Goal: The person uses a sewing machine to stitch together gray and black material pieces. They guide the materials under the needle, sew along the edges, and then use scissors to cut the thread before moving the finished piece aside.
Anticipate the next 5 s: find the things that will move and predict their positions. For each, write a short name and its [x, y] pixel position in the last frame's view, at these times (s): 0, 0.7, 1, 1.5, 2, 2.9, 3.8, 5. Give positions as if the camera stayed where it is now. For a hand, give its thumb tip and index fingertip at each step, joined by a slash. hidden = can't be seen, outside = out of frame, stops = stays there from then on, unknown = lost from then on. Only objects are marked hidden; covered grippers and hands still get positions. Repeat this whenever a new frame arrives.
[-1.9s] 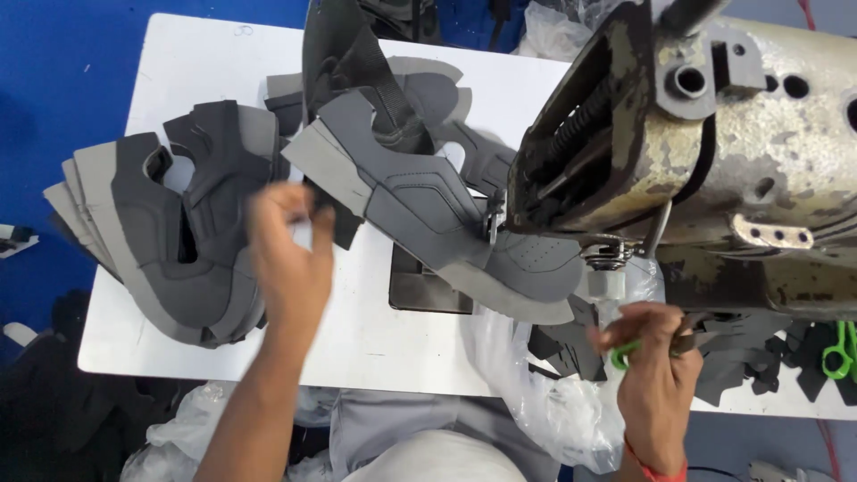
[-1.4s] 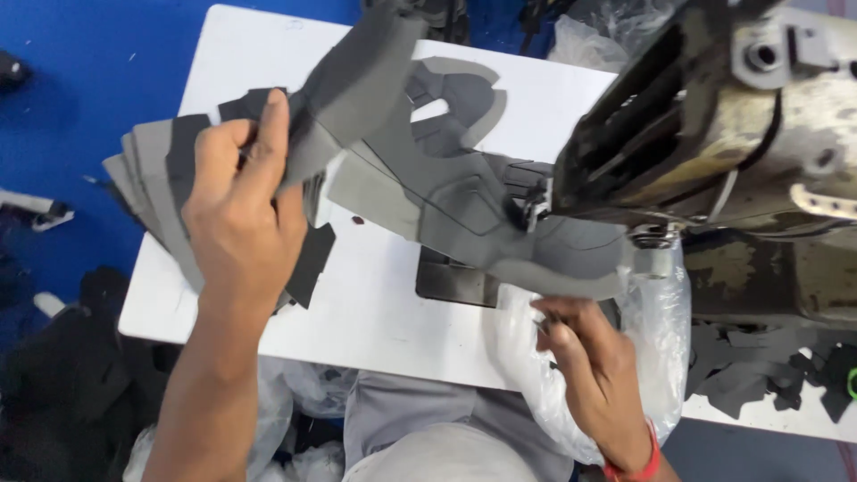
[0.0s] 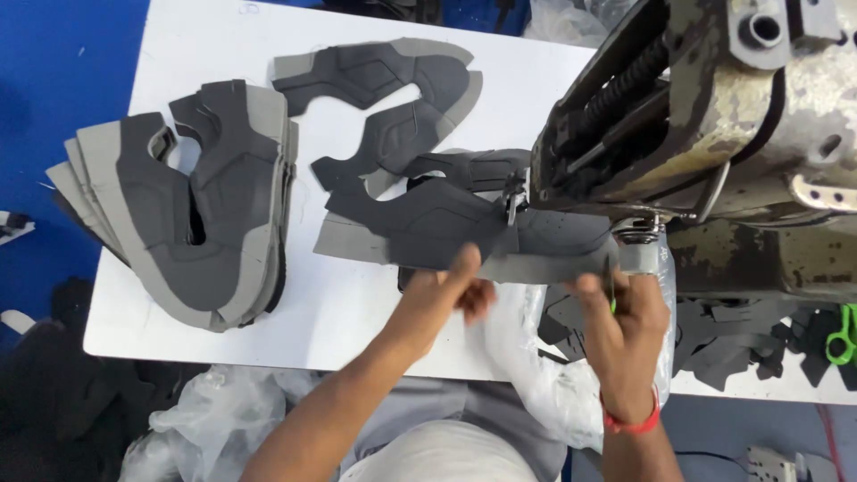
green-handled thread snips: [612, 292] [597, 263] [601, 293] [606, 334] [658, 337] [706, 422] [526, 436] [515, 438]
gray and black shoe upper: [469, 230] [467, 196] [467, 173] [474, 179] [464, 213] stops
gray and black shoe upper: [191, 214] [191, 214] [191, 214] [191, 214] [191, 214] [248, 329] [487, 352] [480, 358]
small black overlay piece: hidden hidden hidden [573, 318] [646, 306] [700, 355] [461, 376] [448, 379]
left hand: [478, 262]/[489, 309] [478, 207]/[482, 215] [486, 178]/[490, 193] [472, 219]/[478, 254] [166, 242]/[142, 244] [157, 386]/[168, 370] [431, 378]/[442, 395] [452, 418]/[451, 386]
right hand: [588, 276]/[602, 278] [569, 248]/[571, 231] [589, 228]/[577, 230] [586, 325]/[602, 309] [636, 315]/[654, 307] [705, 384]/[702, 360] [487, 429]/[486, 407] [486, 420]/[487, 405]

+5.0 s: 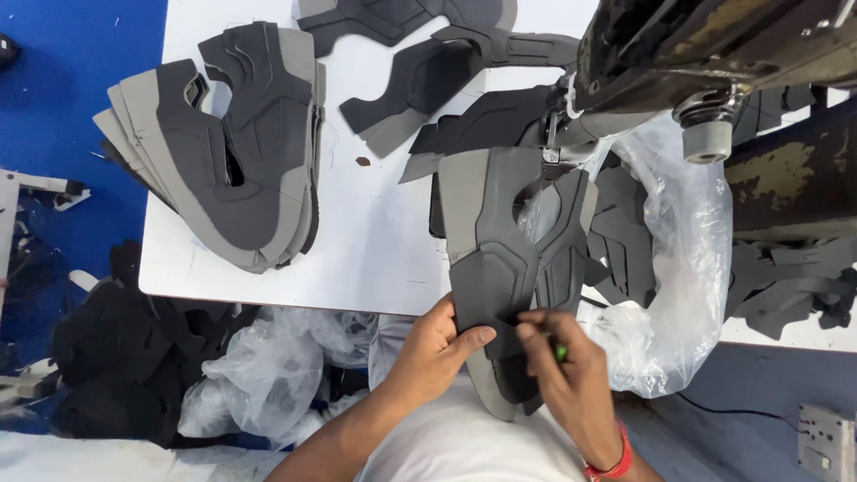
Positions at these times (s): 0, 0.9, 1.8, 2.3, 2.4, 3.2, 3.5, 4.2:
green-handled thread snips: [556, 348] [563, 329] [560, 328] [641, 316] [634, 315] [640, 332] [641, 325] [589, 333]
gray and black shoe upper: [516, 281] [507, 291] [508, 285] [513, 286] [510, 287] [531, 290] [529, 290] [513, 290]
left hand: [490, 331]/[487, 304] [481, 325]/[481, 302] [490, 328]/[493, 313] [504, 337]/[505, 330] [507, 337]/[507, 329] [497, 325]/[495, 321] [501, 326]/[499, 317] [517, 344]/[518, 331]
right hand: [526, 332]/[525, 320] [541, 334]/[525, 305] [524, 337]/[530, 310] [604, 302]/[610, 285] [603, 306]/[595, 289] [586, 335]/[603, 293] [591, 329]/[605, 288] [544, 341]/[545, 318]

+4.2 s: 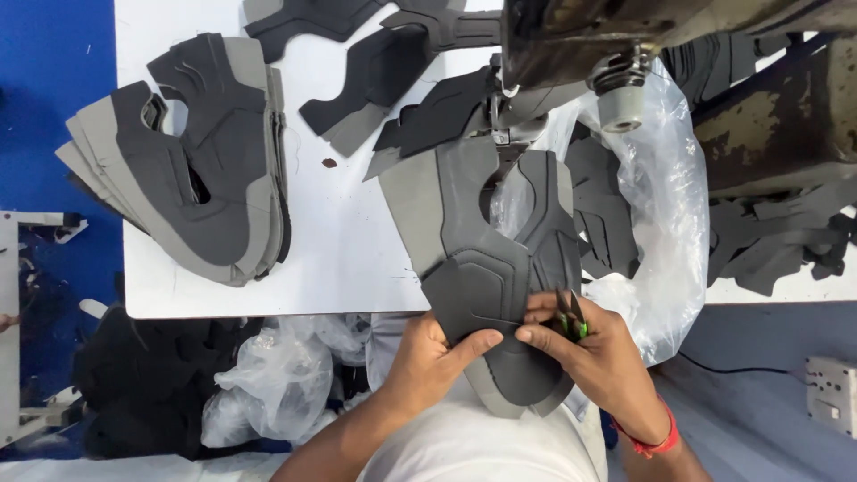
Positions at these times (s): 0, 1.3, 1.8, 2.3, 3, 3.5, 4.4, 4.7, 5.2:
green-handled thread snips: [570, 319] [610, 336] [603, 325] [596, 273] [609, 201] [604, 171] [564, 154] [560, 159] [591, 157]
gray and black shoe upper: [495, 281] [537, 284] [535, 271] [525, 224] [529, 168] [528, 148] [499, 142] [487, 146] [482, 155]
small black overlay piece: [475, 288] [528, 285] [528, 271] [525, 211] [525, 162] [523, 136] hidden hidden hidden
left hand: [495, 339]/[496, 325] [496, 257]/[491, 267] [496, 234]/[483, 253] [494, 175]/[467, 200] [503, 143]/[474, 142] [498, 151]/[489, 129] [489, 96]/[515, 68] [486, 135]/[495, 83] [490, 145]/[490, 73]
right hand: [525, 332]/[526, 308] [559, 344]/[572, 320] [552, 335]/[583, 279] [541, 285]/[580, 216] [554, 213]/[579, 169] [553, 186]/[578, 140] [509, 157]/[533, 165] [509, 153]/[519, 169] [540, 150]/[556, 117]

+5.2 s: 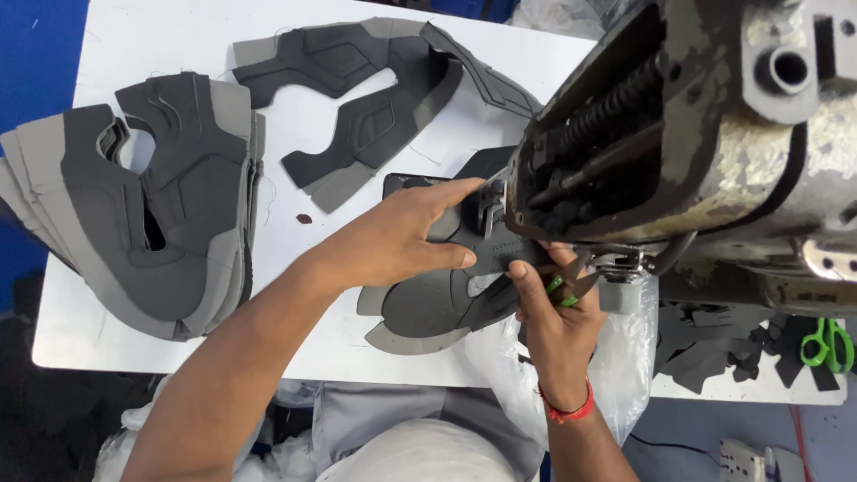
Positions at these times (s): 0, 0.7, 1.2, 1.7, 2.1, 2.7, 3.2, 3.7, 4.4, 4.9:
green-handled thread snips: [568, 285] [510, 345] [593, 370] [609, 340] [591, 311] [596, 289] [594, 294] [591, 300] [601, 368] [522, 389]
gray and black shoe upper: [482, 74] [482, 74] [482, 74] [482, 74] [482, 74] [482, 74] [482, 74] [482, 74] [340, 204] [185, 188]
gray and black shoe upper: [462, 261] [480, 251] [504, 262] [493, 257] [483, 217] [471, 206] [476, 205] [483, 196] [442, 251] [442, 251]
small black overlay piece: hidden hidden hidden hidden [451, 167] [443, 153] [441, 158] [456, 134] [411, 259] [411, 259]
left hand: [473, 262]/[483, 181] [484, 218]/[513, 156] [483, 217]/[503, 152] [482, 210]/[482, 170] [479, 240]/[468, 194] [473, 225]/[459, 185] [474, 223]/[460, 175] [472, 210]/[465, 171] [344, 200]/[256, 150] [172, 266]/[127, 224]
right hand: [520, 267]/[539, 235] [474, 343]/[463, 337] [546, 334]/[553, 353] [558, 309]/[584, 321] [549, 303]/[552, 328] [541, 277]/[551, 310] [551, 268]/[577, 260] [539, 274]/[568, 268] [626, 362]/[573, 340] [498, 393]/[517, 367]

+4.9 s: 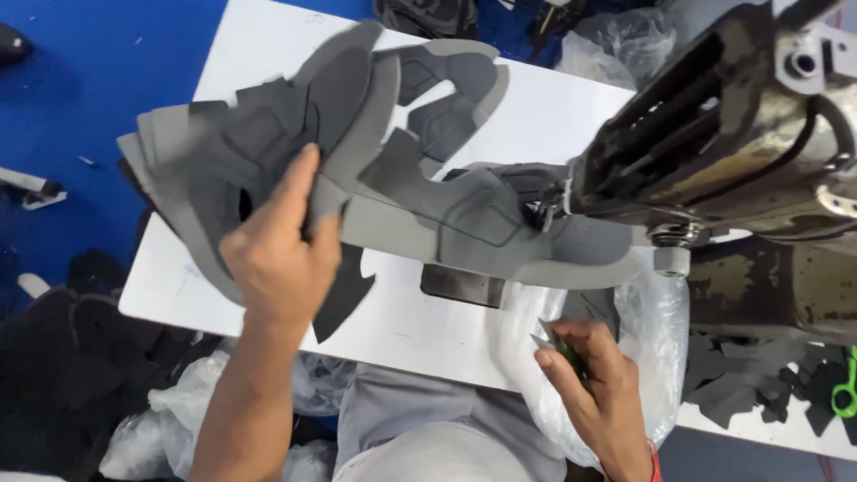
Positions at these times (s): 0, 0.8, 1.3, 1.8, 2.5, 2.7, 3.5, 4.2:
green-handled thread snips: [562, 351] [431, 261] [486, 364] [626, 293] [612, 282] [615, 271] [615, 358] [652, 351]
gray and black shoe upper: [321, 147] [393, 154] [481, 39] [482, 90] stops
gray and black shoe upper: [495, 228] [495, 228] [495, 228] [491, 240] [493, 211] [492, 196] [494, 216] [494, 216]
small black overlay piece: [482, 228] [482, 228] [482, 228] [467, 239] [471, 205] [476, 188] hidden hidden
left hand: [321, 189]/[308, 148] [343, 217]/[322, 176] [402, 84]/[419, 16] [504, 259]/[509, 288] [513, 224]/[517, 237] [517, 209]/[521, 224] [499, 305]/[472, 321] [476, 346]/[456, 351]
right hand: [541, 353]/[558, 333] [391, 252]/[426, 246] [464, 360]/[476, 349] [598, 277]/[608, 246] [584, 268]/[591, 249] [588, 250]/[582, 253] [590, 345]/[603, 331] [628, 332]/[644, 331]

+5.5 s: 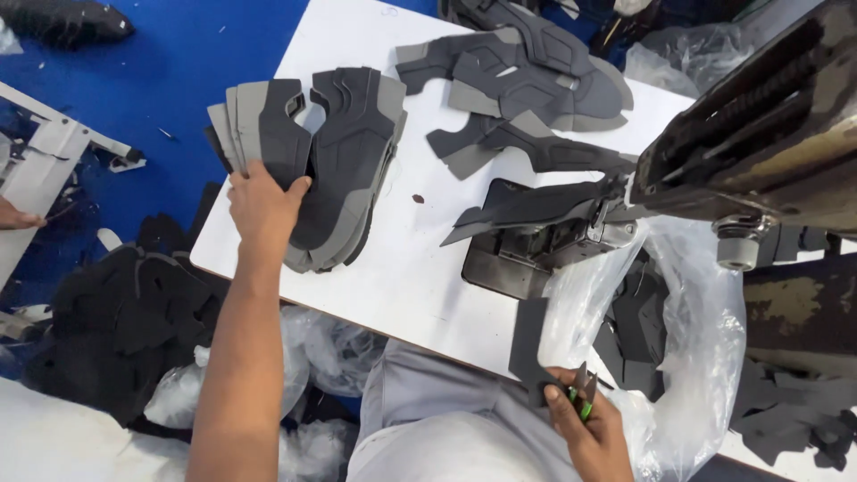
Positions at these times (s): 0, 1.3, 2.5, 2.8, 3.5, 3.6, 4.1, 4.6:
green-handled thread snips: [581, 395] [676, 445] [570, 399] [569, 397] [602, 395] [602, 393] [595, 391] [591, 389]
gray and black shoe upper: [311, 174] [570, 347] [563, 342] [562, 343] [552, 340] stops
small black overlay piece: [533, 348] [601, 417] [538, 331] stops
left hand: [302, 183]/[254, 166] [519, 359]/[520, 351] [519, 342]/[520, 345] [522, 354]/[521, 346] [518, 352]/[520, 332] [516, 351]/[517, 334] [520, 348]/[513, 341] [523, 357]/[525, 340]
right hand: [549, 392]/[546, 377] [633, 426]/[635, 416] [538, 389]/[540, 363] [538, 387]/[539, 361] [576, 381]/[563, 356] [577, 380]/[562, 356] [569, 379]/[559, 353] [553, 387]/[567, 362]

